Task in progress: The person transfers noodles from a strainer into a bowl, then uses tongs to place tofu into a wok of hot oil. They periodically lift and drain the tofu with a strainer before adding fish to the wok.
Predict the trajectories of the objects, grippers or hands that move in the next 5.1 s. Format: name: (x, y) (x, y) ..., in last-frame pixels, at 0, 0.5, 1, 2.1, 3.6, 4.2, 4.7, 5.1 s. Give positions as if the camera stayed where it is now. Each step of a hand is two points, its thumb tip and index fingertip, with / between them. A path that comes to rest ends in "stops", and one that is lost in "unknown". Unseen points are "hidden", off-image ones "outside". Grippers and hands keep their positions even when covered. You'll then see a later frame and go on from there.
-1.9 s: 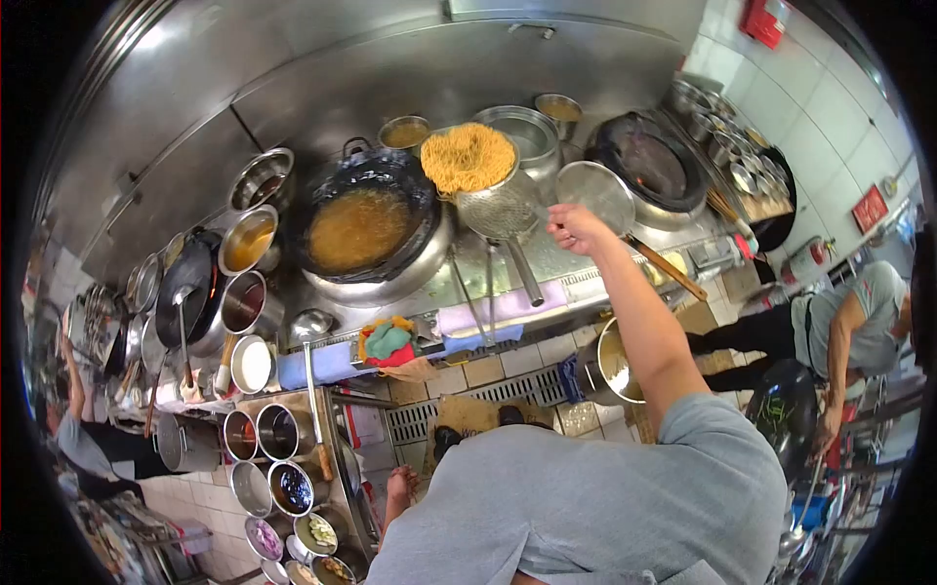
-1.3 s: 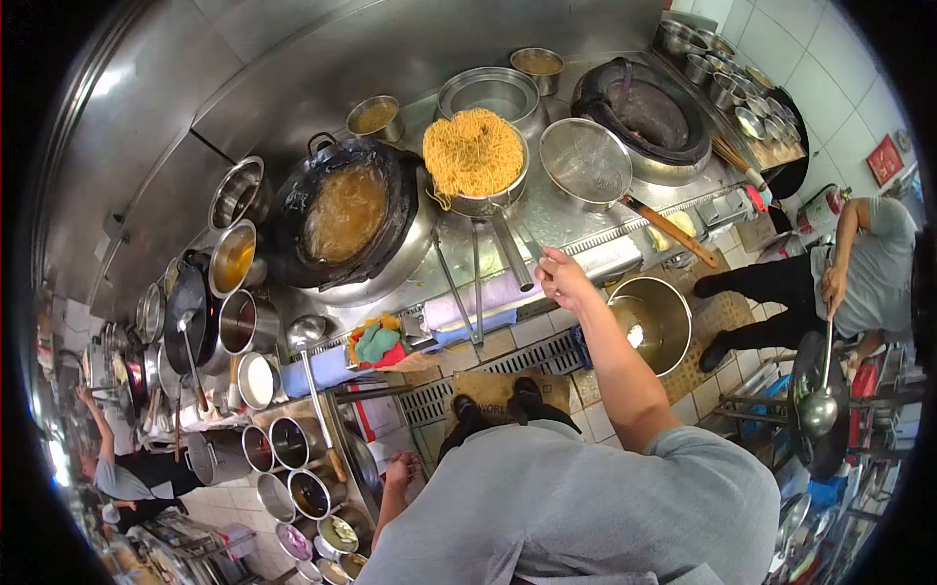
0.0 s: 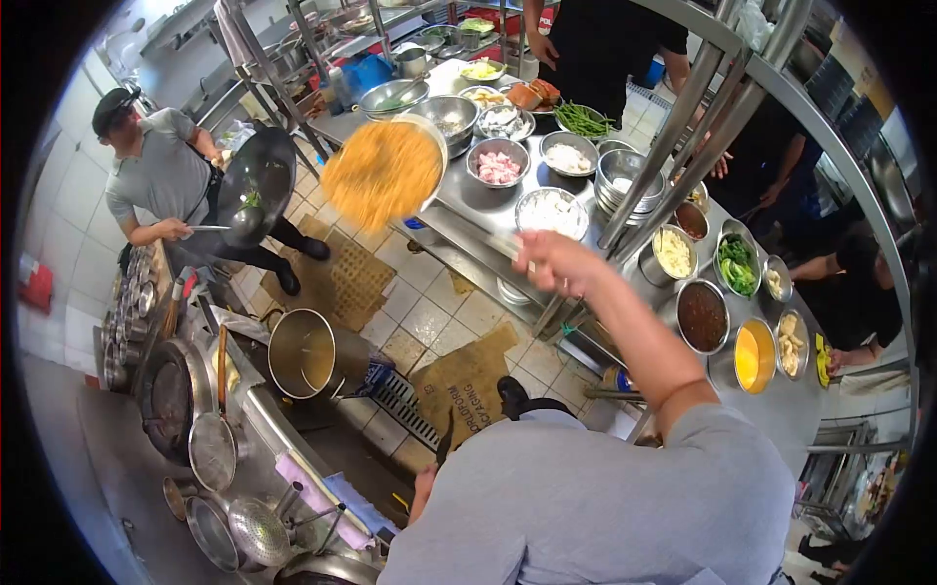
long-handled wire mesh strainer: (422, 161) (462, 91) (449, 59) (216, 464) (268, 512) stops
fried yellow noodle nest: (381, 173) (435, 108) (436, 113) (436, 113) hidden hidden hidden hidden
shallow steel tofu bowl: (552, 216) (552, 216) (552, 216) (552, 216) (507, 242) (382, 567) outside outside
long metal tongs: (312, 522) (312, 522) (312, 522) (312, 522) (312, 522) (312, 522) (311, 535) outside
white tofu cubes: (552, 216) (552, 216) (552, 216) (552, 216) (510, 241) (383, 565) outside outside
left hand: (429, 462)/(431, 463) (428, 445)/(429, 445) (427, 460)/(428, 461) (420, 506)/(425, 504) (483, 254)/(485, 258) (413, 574)/(410, 572) outside outside
right hand: (524, 256)/(511, 240) (521, 139)/(516, 134) (531, 101)/(526, 92) (311, 456)/(302, 458) (527, 231)/(509, 227) (297, 478)/(304, 475) (327, 519)/(307, 514) (232, 561)/(224, 584)

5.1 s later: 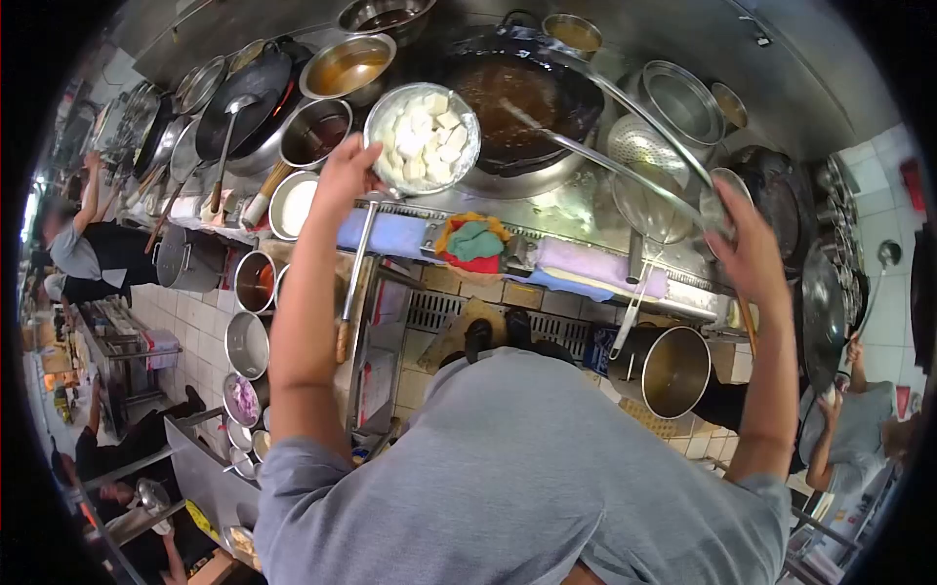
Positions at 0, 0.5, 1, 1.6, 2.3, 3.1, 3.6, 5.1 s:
shallow steel tofu bowl: (422, 139) (508, 94) (468, 91) (485, 102) (505, 108) (433, 59) (395, 65) (438, 39)
long metal tongs: (630, 142) (671, 60) (657, 262) (633, 93) (571, 125) (562, 63) (564, 94) (551, 73)
white tofu cubes: (426, 140) (501, 99) (461, 94) (479, 109) (497, 114) (436, 69) (500, 104) (500, 104)
left hand: (380, 140)/(382, 147) (458, 76)/(453, 86) (420, 92)/(419, 93) (452, 72)/(443, 81) (483, 92)/(482, 97) (421, 51)/(422, 59) (379, 55)/(380, 58) (417, 37)/(414, 46)
right hand: (715, 230)/(722, 176) (769, 117)/(754, 68) (611, 305)/(615, 289) (721, 116)/(691, 60) (622, 149)/(614, 117) (612, 80)/(623, 70) (603, 99)/(621, 103) (614, 107)/(620, 80)

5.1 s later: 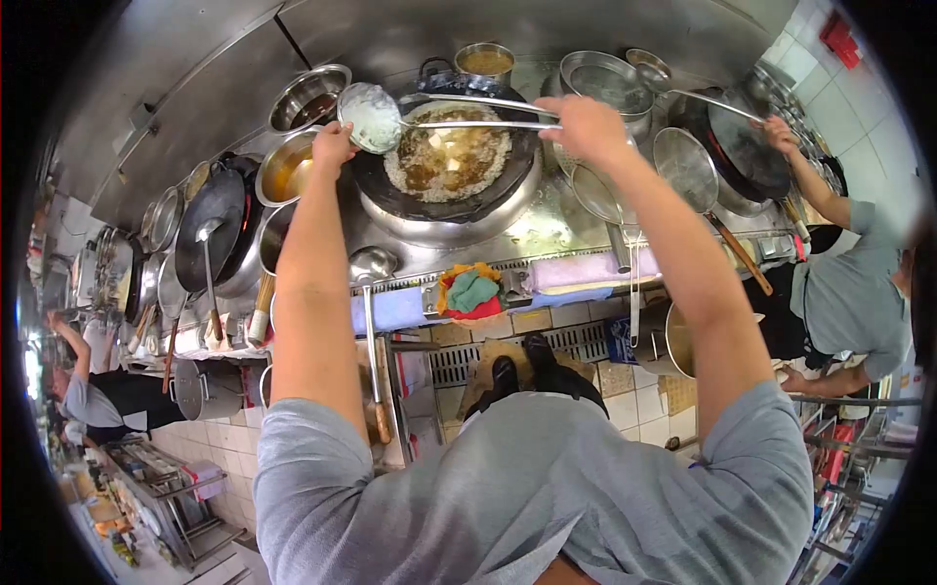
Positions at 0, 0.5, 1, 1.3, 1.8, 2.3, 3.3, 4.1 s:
shallow steel tofu bowl: (369, 118) (401, 122) (320, 324) (497, 564) outside outside hidden hidden
long metal tongs: (480, 113) (475, 122) (485, 89) (441, 286) (422, 340) (591, 188) (637, 102) (575, 44)
left hand: (349, 122)/(350, 131) (366, 125)/(370, 133) (337, 369)/(341, 367) (539, 580)/(533, 582) (568, 569)/(565, 555) (527, 317)/(522, 317) (548, 317)/(542, 315) (490, 468)/(484, 464)
right hand: (547, 126)/(543, 98) (555, 127)/(541, 99) (559, 154)/(552, 142) (497, 294)/(494, 307) (474, 335)/(474, 341) (630, 220)/(617, 219) (668, 136)/(670, 122) (598, 60)/(600, 58)

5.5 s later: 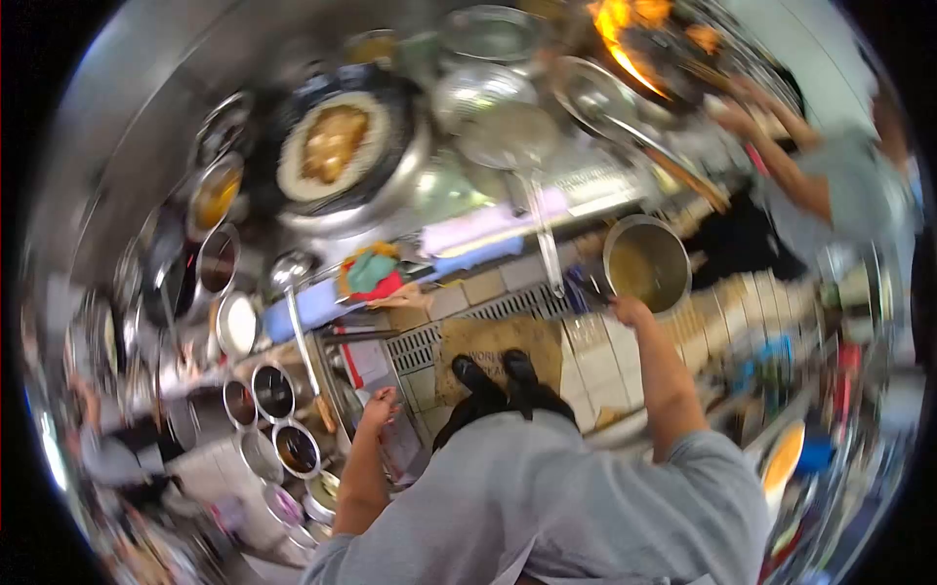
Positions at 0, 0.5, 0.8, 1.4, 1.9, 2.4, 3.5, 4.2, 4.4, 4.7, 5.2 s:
long-handled wire mesh strainer: (508, 137) (508, 137) (502, 139) (374, 46) (327, 81) (293, 107) (295, 130) (306, 135) (416, 59) (473, 103) (375, 55)
left hand: (393, 387)/(392, 386) (407, 452)/(410, 451) (394, 426)/(398, 424) (388, 429)/(390, 427) (394, 431)/(397, 428) (408, 456)/(412, 453) (388, 454)/(392, 450) (369, 411)/(374, 408) (371, 411)/(375, 408) (394, 426)/(398, 426) (388, 413)/(392, 410)
right hand: (609, 300)/(605, 292) (550, 253)/(560, 246) (516, 274)/(538, 258) (461, 118)/(460, 107) (378, 112)/(377, 106) (355, 136)/(350, 138) (377, 163)/(373, 164) (403, 192)/(403, 191) (509, 164)/(506, 154) (525, 181)/(530, 167) (410, 128)/(415, 118)

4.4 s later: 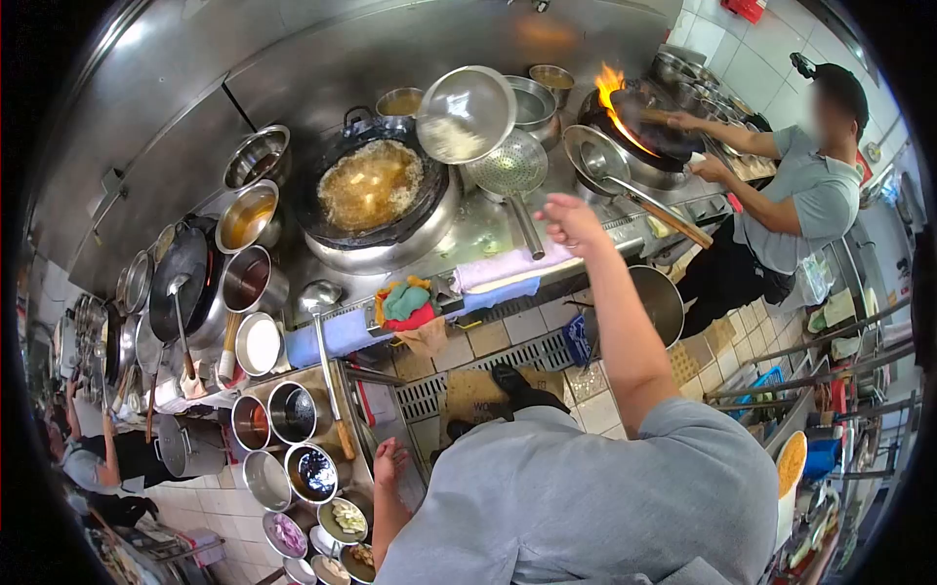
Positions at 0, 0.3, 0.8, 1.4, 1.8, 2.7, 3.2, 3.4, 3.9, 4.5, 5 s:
long-handled wire mesh strainer: (466, 116) (503, 160) (422, 109) (422, 165) (401, 119) (382, 137) (507, 121) (506, 163) (361, 170) (395, 123) (361, 197)
white tofu cubes: (369, 187) (369, 187) (369, 187) (369, 187) (369, 187) (369, 187) (369, 187) (369, 187) (369, 187) (369, 187) (345, 207)
left hand: (392, 439)/(395, 438) (413, 458)/(415, 459) (408, 443)/(411, 442) (404, 455)/(407, 453) (399, 449)/(403, 448) (398, 465)/(400, 462) (392, 434)/(396, 432) (388, 418)/(393, 415) (411, 452)/(414, 447) (406, 471)/(407, 467) (414, 492)/(415, 487)
right hand: (548, 203)/(545, 195) (552, 223)/(555, 212) (460, 173)/(463, 165) (443, 219)/(452, 214) (449, 175)/(448, 167) (455, 172)/(456, 168) (560, 209)/(560, 199) (551, 228)/(552, 216) (492, 216)/(483, 210) (478, 155)/(470, 143) (444, 198)/(441, 199)

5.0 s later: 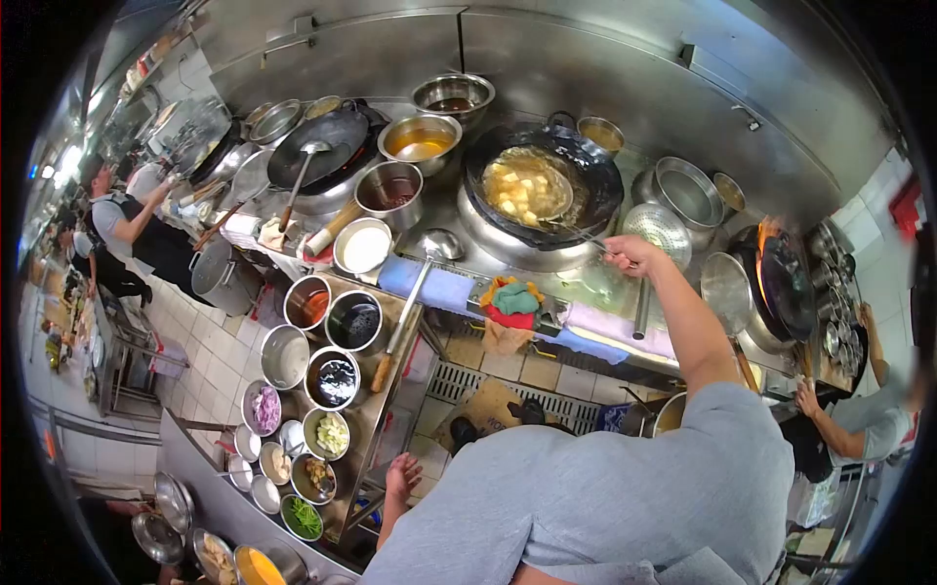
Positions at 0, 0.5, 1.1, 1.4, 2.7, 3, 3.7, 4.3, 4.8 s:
long-handled wire mesh strainer: (536, 192) (557, 166) (569, 160) (618, 156) (603, 161) (635, 145) (566, 184) (572, 183) (565, 187)
white tofu cubes: (515, 190) (537, 186) (541, 193) (541, 193) (541, 193) (541, 193) (541, 193) (541, 193) hidden
left hand: (403, 453)/(406, 450) (404, 433)/(406, 431) (402, 437)/(404, 435) (431, 464)/(432, 460) (451, 468)/(453, 465) (444, 486)/(445, 484) (444, 483)/(444, 480) (451, 501)/(452, 497) (469, 489)/(471, 488)
right hand: (607, 242)/(604, 240) (601, 240)/(603, 228) (620, 240)/(619, 225) (645, 227)/(643, 213) (633, 227)/(633, 220) (674, 229)/(669, 220) (667, 247)/(656, 235) (644, 259)/(634, 249) (611, 265)/(608, 258)

